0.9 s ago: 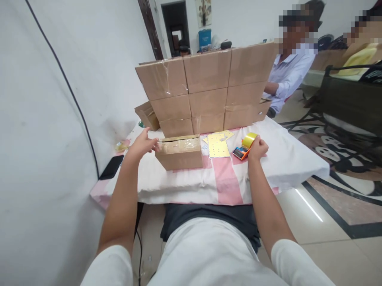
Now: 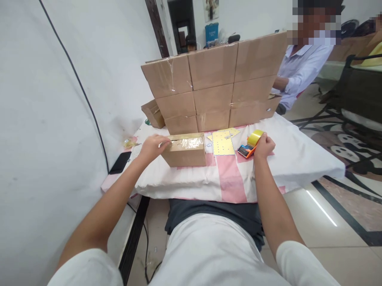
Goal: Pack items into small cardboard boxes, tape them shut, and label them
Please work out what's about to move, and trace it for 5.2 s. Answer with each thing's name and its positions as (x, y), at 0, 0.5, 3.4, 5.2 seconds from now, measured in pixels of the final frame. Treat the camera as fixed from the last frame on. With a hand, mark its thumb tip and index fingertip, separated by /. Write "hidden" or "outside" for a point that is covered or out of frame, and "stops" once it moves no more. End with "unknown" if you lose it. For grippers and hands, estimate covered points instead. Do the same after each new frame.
small taped cardboard box: (184, 150) (184, 150) (181, 149) (299, 101)
left hand: (168, 142)/(170, 142) (170, 153)/(172, 146) unknown
right hand: (266, 132)/(262, 144) (253, 135)/(255, 139) (210, 151)/(207, 149) (295, 126)/(370, 98)

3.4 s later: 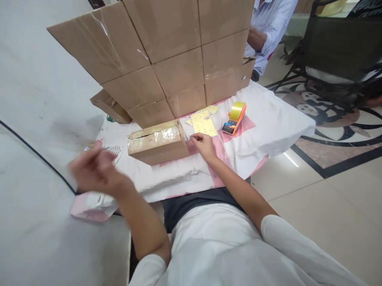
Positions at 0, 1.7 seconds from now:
small taped cardboard box: (158, 143) (279, 57)
right hand: (191, 137)/(188, 136) (275, 90)/(352, 40)

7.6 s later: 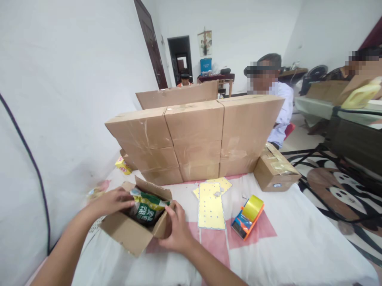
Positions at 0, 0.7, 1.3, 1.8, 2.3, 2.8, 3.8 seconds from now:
small cardboard box with flaps: (138, 218) (141, 219) (144, 216) (144, 215) (149, 219) (150, 218) (152, 215)
green and white printed bag: (145, 207) (118, 198) (150, 209) (151, 213) stops
left hand: (135, 202)/(131, 201) (93, 194)/(96, 195) (151, 207)/(151, 210) (129, 196)/(131, 191) (124, 228)/(127, 231) (125, 229)/(133, 223) (126, 221)/(121, 210)
right hand: (158, 244)/(164, 207) (160, 244)/(166, 207) (162, 242)/(170, 205) (164, 239)/(171, 205) (174, 213)/(171, 210) (167, 219)/(170, 220) (177, 223)/(174, 202)

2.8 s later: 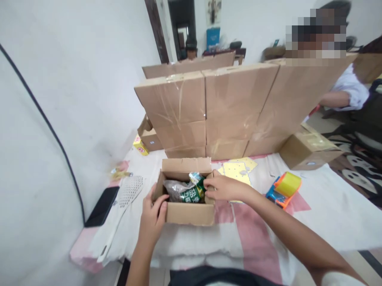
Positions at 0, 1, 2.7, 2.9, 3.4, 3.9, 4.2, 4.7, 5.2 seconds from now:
small cardboard box with flaps: (186, 193) (188, 190) (193, 184) (195, 186) (194, 187) stops
left hand: (163, 202)/(167, 197) (161, 195)/(153, 185) (173, 189)/(176, 177) (171, 190)/(175, 179) (170, 190)/(176, 182) stops
right hand: (206, 194)/(207, 194) (219, 197)/(210, 177) (202, 207)/(212, 176) (205, 204)/(215, 174) (207, 203)/(215, 173) (206, 201)/(213, 171) stops

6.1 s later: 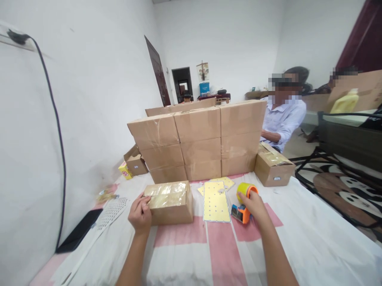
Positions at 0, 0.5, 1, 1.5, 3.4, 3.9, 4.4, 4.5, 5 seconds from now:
orange and blue tape dispenser: (244, 203) (224, 182) (227, 190) (229, 190) (226, 187) (229, 187) (253, 183) (249, 181) (239, 184)
left hand: (144, 204)/(150, 199) (192, 191)/(196, 186) (225, 196)/(226, 199) (225, 195)/(225, 201) (225, 196)/(228, 203) (228, 194)/(228, 203) (231, 208)/(235, 209) (228, 204)/(230, 199) (207, 204)/(206, 198)
right hand: (239, 192)/(241, 196) (228, 163)/(218, 172) (234, 174)/(229, 184) (235, 175)/(232, 186) (231, 177)/(229, 185) (234, 176)/(233, 186) (259, 175)/(256, 179) (253, 176)/(252, 180) (236, 181)/(241, 187)

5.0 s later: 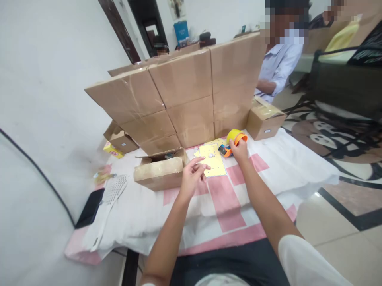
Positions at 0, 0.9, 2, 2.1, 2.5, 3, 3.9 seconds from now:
left hand: (207, 165)/(205, 160) (141, 168)/(129, 152) (144, 165)/(132, 158) (144, 165)/(133, 159) (138, 175)/(131, 163) (143, 175)/(137, 173) (148, 175)/(148, 166)

